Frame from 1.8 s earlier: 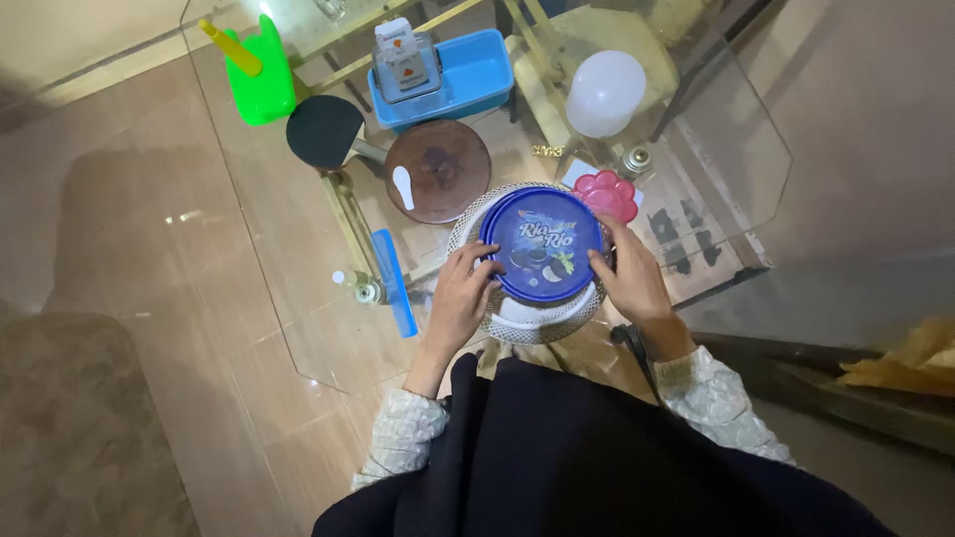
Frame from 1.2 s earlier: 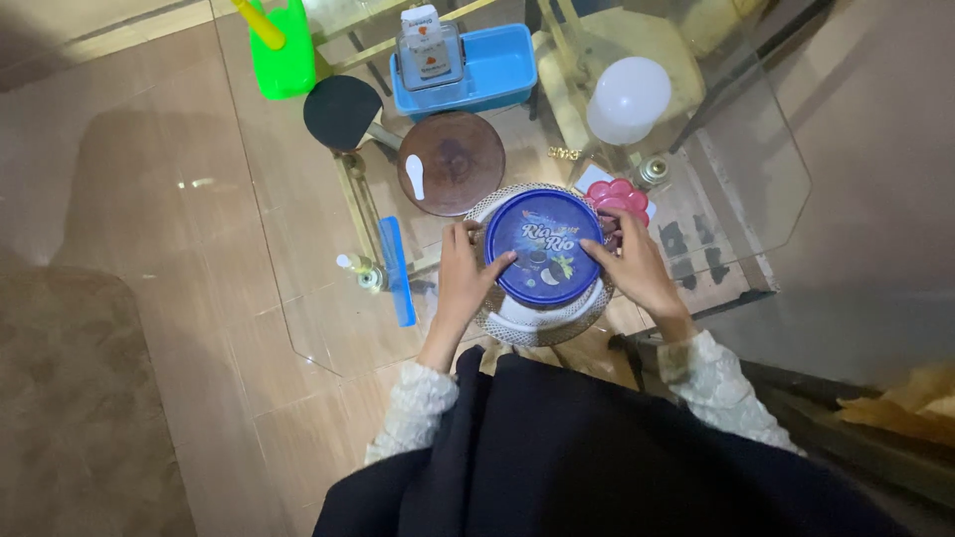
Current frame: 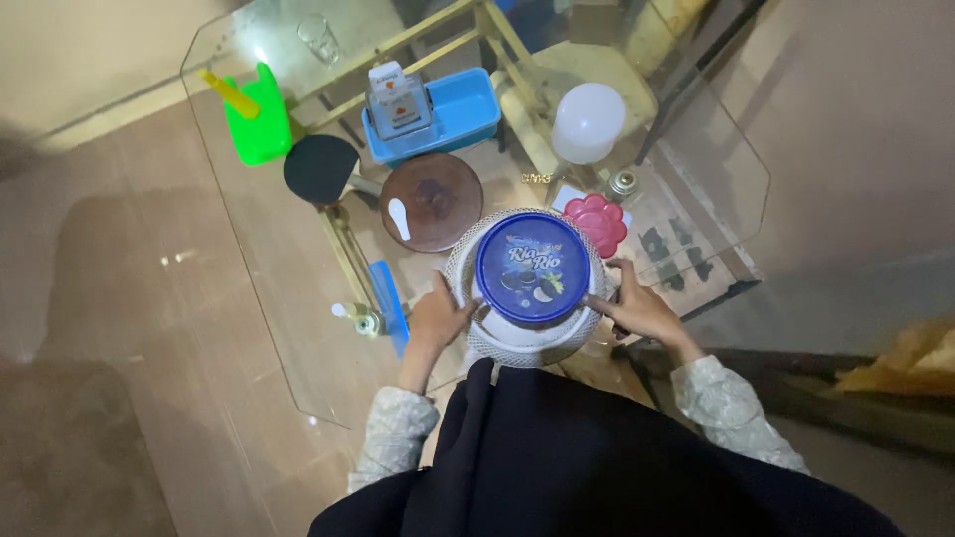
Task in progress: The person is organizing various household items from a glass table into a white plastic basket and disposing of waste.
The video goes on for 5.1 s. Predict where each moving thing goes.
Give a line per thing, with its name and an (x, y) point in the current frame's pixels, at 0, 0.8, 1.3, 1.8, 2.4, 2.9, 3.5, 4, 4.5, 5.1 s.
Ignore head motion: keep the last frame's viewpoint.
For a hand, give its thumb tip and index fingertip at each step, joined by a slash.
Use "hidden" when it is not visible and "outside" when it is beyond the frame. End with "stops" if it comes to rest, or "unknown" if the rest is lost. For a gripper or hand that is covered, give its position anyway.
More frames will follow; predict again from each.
blue lidded Rio tub: (533, 268) (711, 248) outside hidden hidden hidden hidden hidden hidden hidden
white plastic lattice basket: (527, 328) (694, 336) outside hidden hidden hidden hidden hidden hidden hidden
left hand: (477, 301)/(439, 279) (612, 262)/(597, 201) outside/(924, 83) unknown
right hand: (583, 300)/(612, 267) (757, 302)/(799, 270) outside unknown

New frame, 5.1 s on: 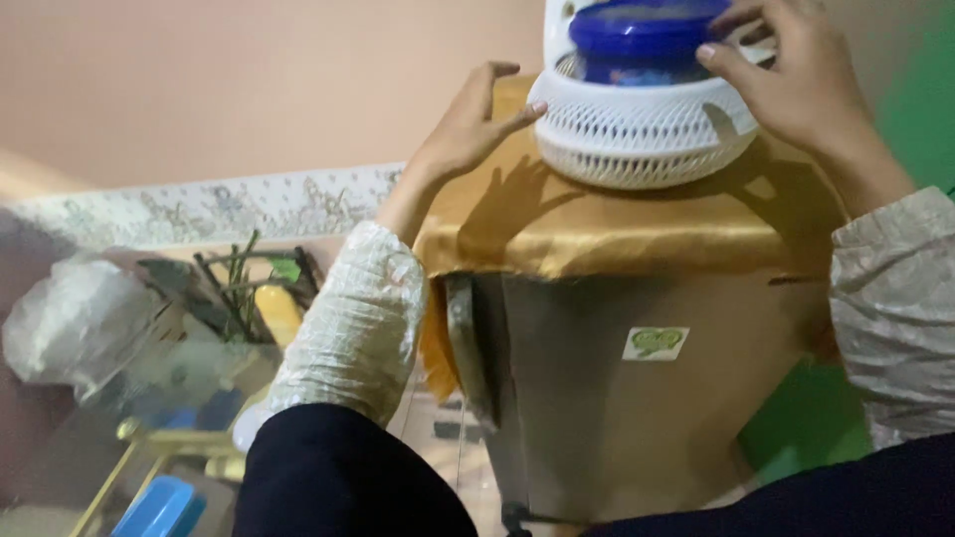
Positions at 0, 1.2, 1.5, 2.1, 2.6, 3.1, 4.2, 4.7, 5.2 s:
left hand: (541, 108)/(509, 67) (183, 508)/(170, 474) outside outside outside outside outside outside outside
right hand: (714, 54)/(732, 36) (346, 382)/(344, 360) (323, 444)/(322, 427) (287, 467)/(282, 457) outside/(115, 536) outside outside outside outside

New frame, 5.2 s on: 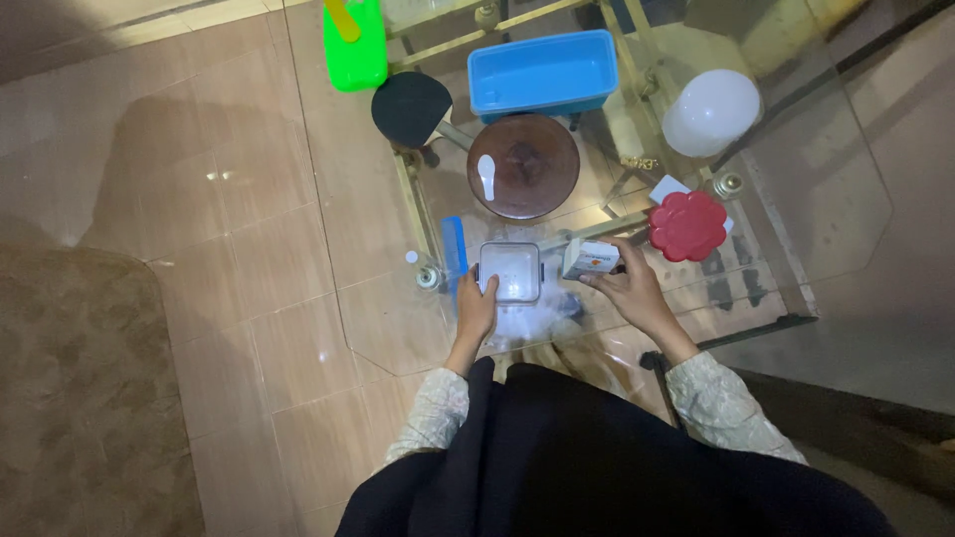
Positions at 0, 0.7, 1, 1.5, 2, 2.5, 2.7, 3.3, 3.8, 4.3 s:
small white carton with orange logo: (591, 260) (612, 286) (625, 304) (653, 322) (735, 344) (929, 418) outside hidden hidden hidden
clear square lidded container: (509, 273) (546, 263) stops
left hand: (495, 277)/(474, 264) (585, 296)/(583, 261) (579, 300)/(596, 277) (601, 312)/(617, 299) (644, 313)/(658, 301) (756, 357)/(815, 360) (811, 366)/(887, 358) unknown
right hand: (583, 279)/(598, 242) (592, 293)/(616, 256) (620, 301)/(630, 273) (645, 288)/(642, 267) (696, 310)/(690, 293) (815, 345)/(823, 330) (898, 377)/(910, 351) unknown

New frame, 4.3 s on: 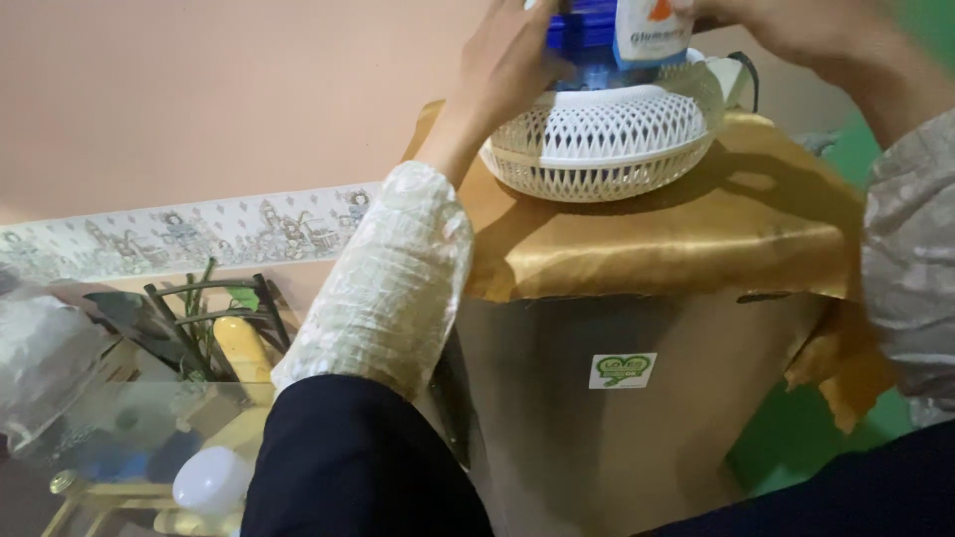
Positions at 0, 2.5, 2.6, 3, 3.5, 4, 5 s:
translucent white plastic tub: (212, 483) (212, 483) (212, 483) (212, 483) (212, 483) (240, 469) outside
left hand: (570, 70)/(566, 2) (286, 262)/(255, 268) (245, 314)/(205, 289) (104, 504)/(65, 482) outside outside outside

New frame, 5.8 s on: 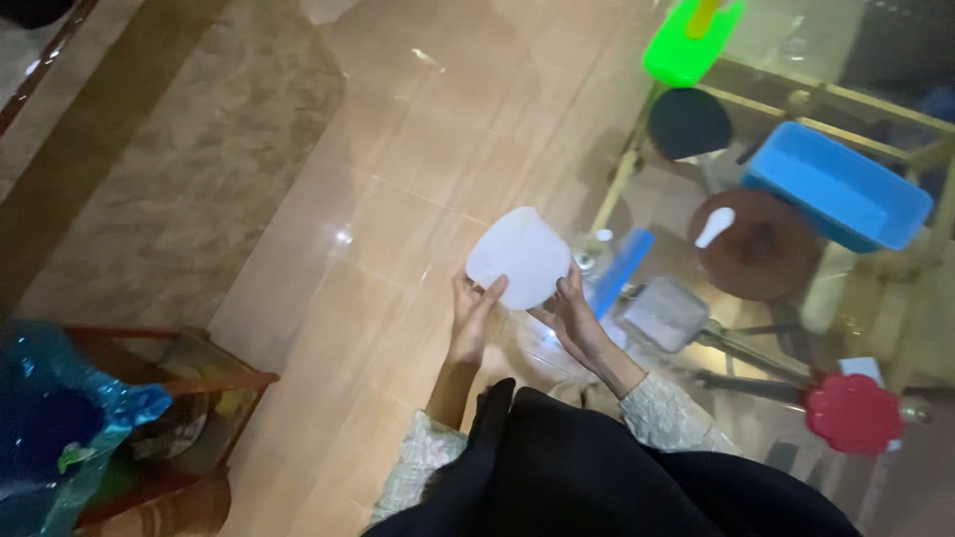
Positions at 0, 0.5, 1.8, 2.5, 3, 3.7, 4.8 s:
translucent white plastic tub: (519, 260) (427, 216) outside outside outside outside hidden
left hand: (507, 281)/(481, 257) (420, 230)/(399, 225) outside outside outside outside (421, 103)/(442, 85)
right hand: (564, 280)/(559, 251) (469, 220)/(473, 205) outside outside outside outside (523, 134)/(549, 109)

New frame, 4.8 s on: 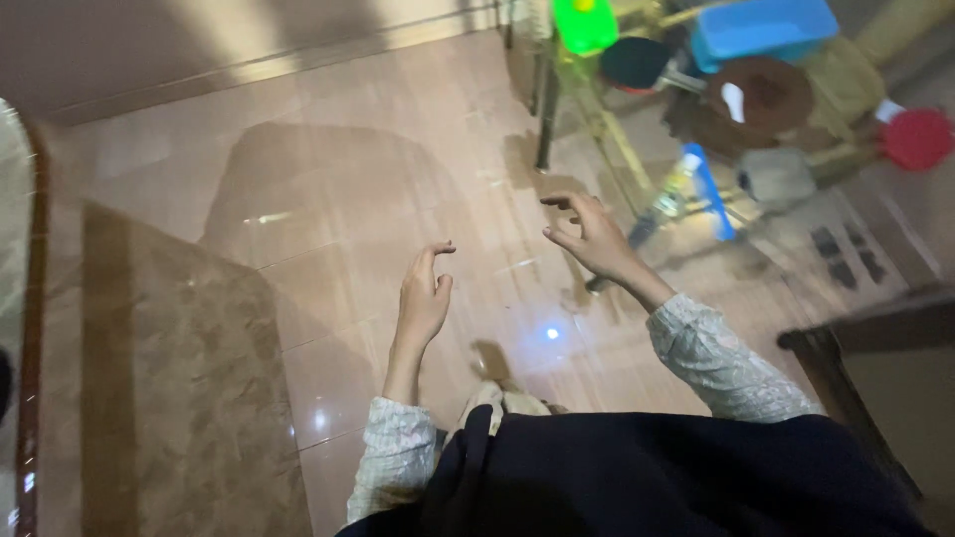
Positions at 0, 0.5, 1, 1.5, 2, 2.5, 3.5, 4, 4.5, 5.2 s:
clear square lidded container: (777, 176) (777, 176) (777, 176) (777, 176) (813, 186) (841, 163) (672, 116) (637, 124) (614, 136) (611, 143)
blue rectangular plastic tray: (764, 30) (764, 30) (764, 30) (764, 30) (764, 30) (764, 30) (764, 30) (727, 51) (730, 11) (653, 120)
left hand: (441, 276)/(448, 248) (548, 255)/(557, 226) (632, 245)/(641, 216) (648, 240)/(658, 216) (697, 254)/(703, 238) (760, 236)/(733, 243) (626, 169)/(619, 173) (598, 173)/(590, 182) (585, 181)/(577, 186) (580, 188)/(580, 183)
right hand: (547, 232)/(548, 199) (667, 243)/(677, 212) (737, 256)/(784, 225) (738, 251)/(815, 210) (737, 253)/(805, 210) (756, 248)/(817, 194) (758, 107)/(756, 108) (754, 98)/(754, 101) (746, 105)/(738, 112) (662, 202)/(661, 206)

